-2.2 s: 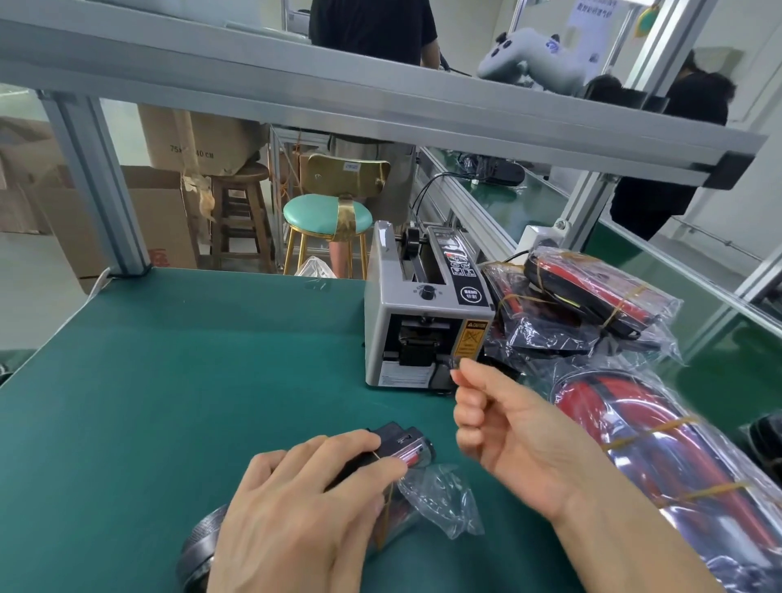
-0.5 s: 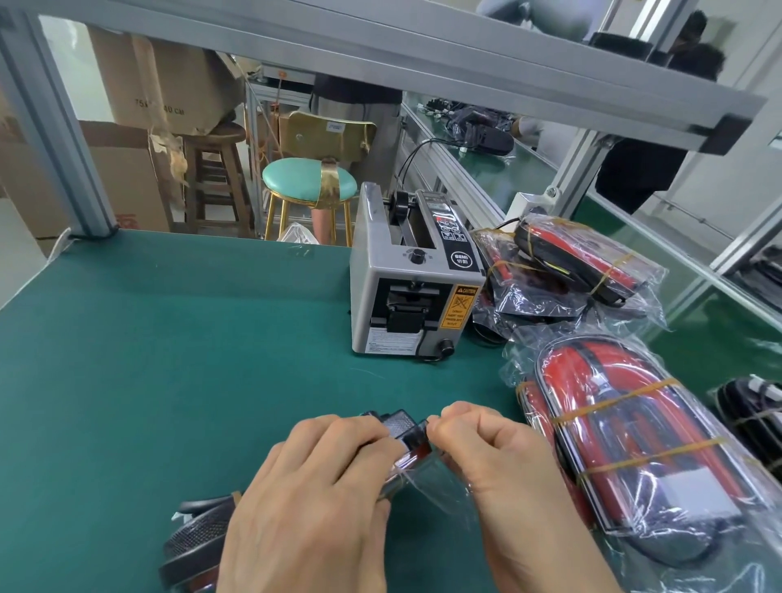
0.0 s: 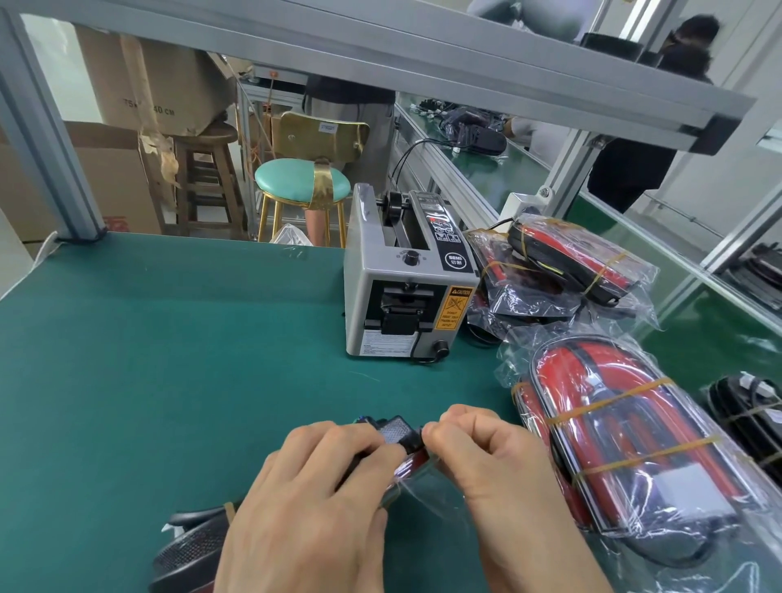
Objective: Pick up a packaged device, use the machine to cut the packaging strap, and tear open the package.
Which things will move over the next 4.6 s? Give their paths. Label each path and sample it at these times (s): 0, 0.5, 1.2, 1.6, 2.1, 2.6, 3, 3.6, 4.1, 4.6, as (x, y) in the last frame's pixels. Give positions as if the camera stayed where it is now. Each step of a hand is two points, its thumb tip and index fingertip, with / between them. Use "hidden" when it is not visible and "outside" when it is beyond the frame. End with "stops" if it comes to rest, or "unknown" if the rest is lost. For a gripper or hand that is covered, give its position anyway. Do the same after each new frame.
red and black device in a clear plastic bag with rubber bands: (320, 501) (322, 502) (325, 500) (329, 497) (326, 495) (326, 484) (320, 493) (334, 501) (330, 507) (328, 505)
left hand: (378, 503)/(403, 460) (377, 494)/(409, 454) (371, 493)/(398, 460) (373, 478)/(409, 453) (388, 516)/(416, 458) (399, 483)/(409, 391) (383, 426)/(398, 410) (418, 537)/(413, 463) (418, 565)/(408, 472) (414, 565)/(411, 477)
right hand: (418, 433)/(443, 475) (412, 438)/(424, 468) (393, 442)/(398, 427) (413, 430)/(394, 421) (408, 471)/(399, 441) (401, 439)/(387, 396) (382, 420)/(394, 441) (416, 438)/(438, 456) (405, 450)/(423, 465) (405, 442)/(421, 458)

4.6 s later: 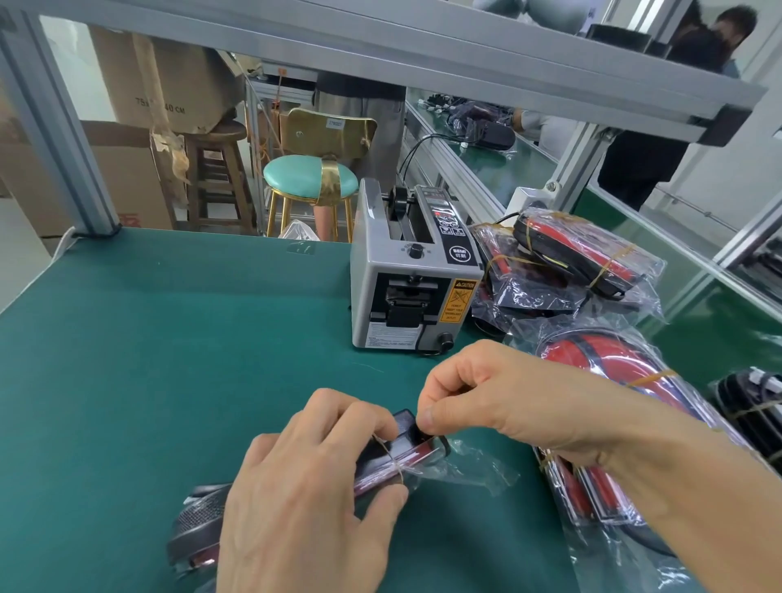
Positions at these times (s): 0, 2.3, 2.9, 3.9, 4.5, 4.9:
red and black device in a clear plastic bag with rubber bands: (332, 487) (302, 433) (290, 414) (321, 420) (351, 436) (355, 432)
left hand: (415, 546)/(412, 460) (325, 423)/(292, 358) (336, 447)/(280, 390) (366, 453)/(329, 410) (385, 433)/(352, 399) (392, 425)/(350, 401)
right hand: (407, 428)/(422, 443) (320, 463)/(320, 340) (460, 343)/(456, 340) (411, 298)/(431, 305) (386, 395)/(380, 407) (359, 409)/(374, 414)

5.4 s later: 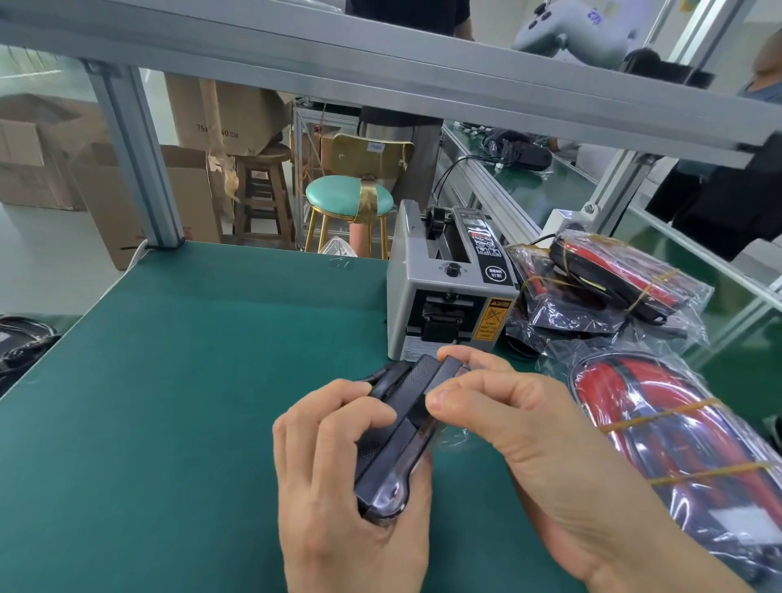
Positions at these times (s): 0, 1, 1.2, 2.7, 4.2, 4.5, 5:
red and black device in a clear plastic bag with rubber bands: (401, 430) (410, 438) (412, 440) (376, 411) (375, 427) (367, 426) (360, 439)
left hand: (434, 438)/(402, 408) (445, 442)/(448, 421) (450, 444)/(454, 423) (338, 442)/(338, 454) (359, 470)/(330, 411) (356, 469)/(328, 431) (366, 487)/(318, 446)
right hand: (399, 409)/(412, 419) (452, 388)/(460, 360) (429, 407)/(429, 366) (388, 450)/(387, 367) (462, 320)/(478, 329) (380, 352)/(388, 360) (352, 436)/(350, 450)

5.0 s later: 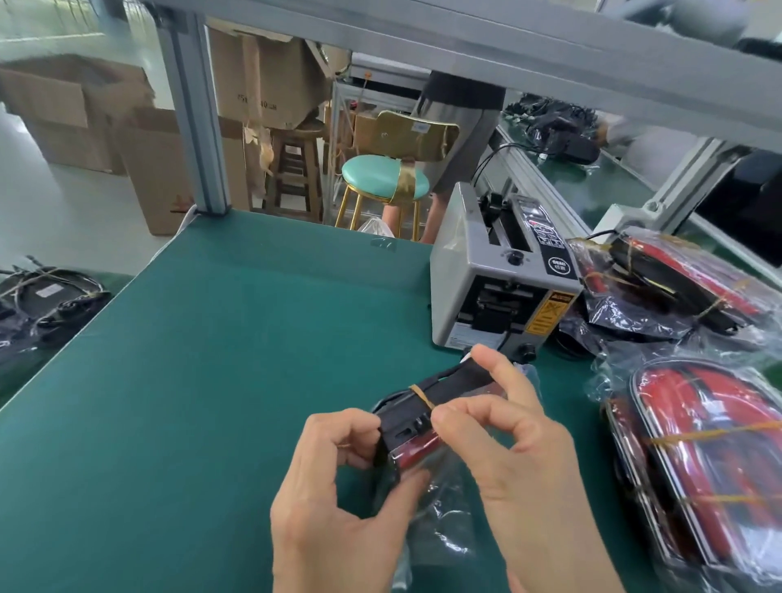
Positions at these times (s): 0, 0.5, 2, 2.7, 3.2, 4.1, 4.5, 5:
left hand: (433, 471)/(391, 425) (450, 487)/(403, 464) (445, 473)/(409, 461) (443, 468)/(420, 441) (447, 484)/(400, 462) (442, 479)/(404, 463) unknown
right hand: (429, 418)/(424, 432) (432, 442)/(433, 456) (412, 450)/(421, 475) (410, 450)/(424, 470) (404, 434)/(422, 446) (402, 438)/(418, 447) unknown

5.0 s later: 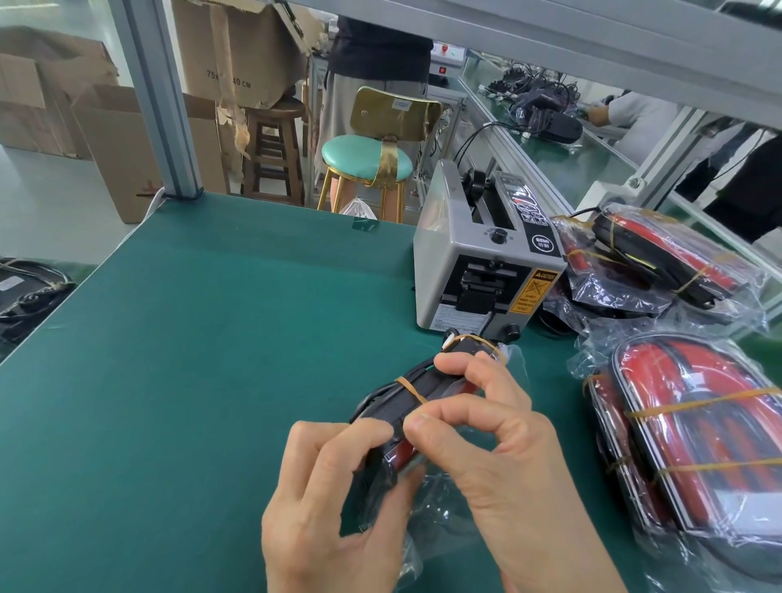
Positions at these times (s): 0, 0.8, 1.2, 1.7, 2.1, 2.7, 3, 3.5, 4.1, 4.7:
red and black device in a clear plastic bag with rubber bands: (422, 411) (422, 412) (420, 414) (418, 414) (420, 416) (421, 417) (421, 417) (422, 416) (427, 415) (413, 433)
left hand: (434, 453)/(402, 424) (426, 457)/(379, 441) (431, 465)/(381, 446) (432, 459)/(387, 453) (430, 461)/(384, 447) (431, 463)/(385, 448) (429, 468)/(389, 444) (434, 462)/(406, 440) (430, 453)/(399, 455) (360, 475)/(366, 387)
right hand: (386, 420)/(397, 438) (393, 431)/(398, 446) (390, 407)/(397, 416) (399, 428)/(397, 429) (405, 398)/(419, 433) (379, 421)/(392, 453) (382, 423)/(390, 454) (384, 421)/(394, 453) (406, 407)/(410, 382) (452, 456)/(455, 362)

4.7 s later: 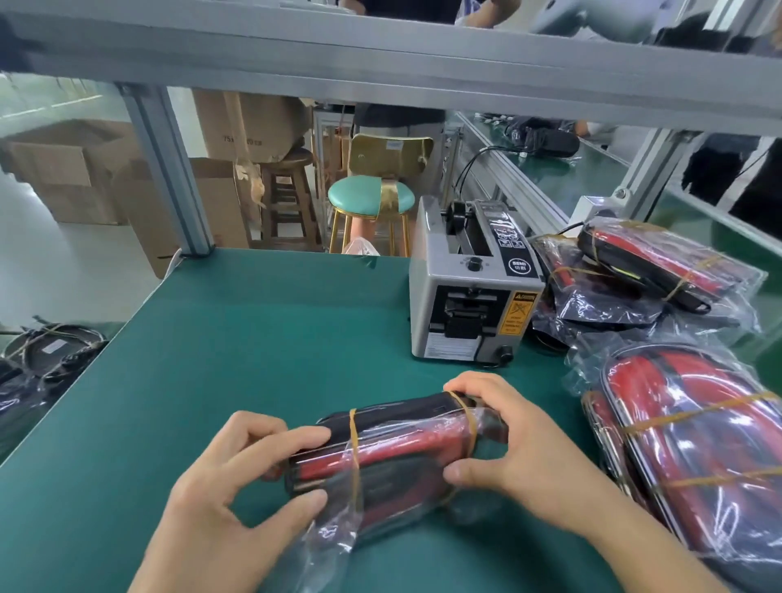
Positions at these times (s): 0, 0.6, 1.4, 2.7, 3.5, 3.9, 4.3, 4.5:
red and black device in a clear plastic bag with rubber bands: (389, 462) (386, 452) (348, 460) (334, 474) stops
left hand: (328, 505)/(334, 421) (407, 476)/(413, 423) (403, 529)/(380, 469) (388, 494)/(389, 491) (388, 488)/(394, 488) (393, 481)/(397, 491) (395, 486)/(403, 494) (396, 490)/(404, 497)
right hand: (436, 483)/(434, 389) (494, 352)/(486, 362) (468, 307)/(488, 315) (410, 438)/(397, 447) (393, 447)/(401, 455) (400, 447)/(404, 462) stops

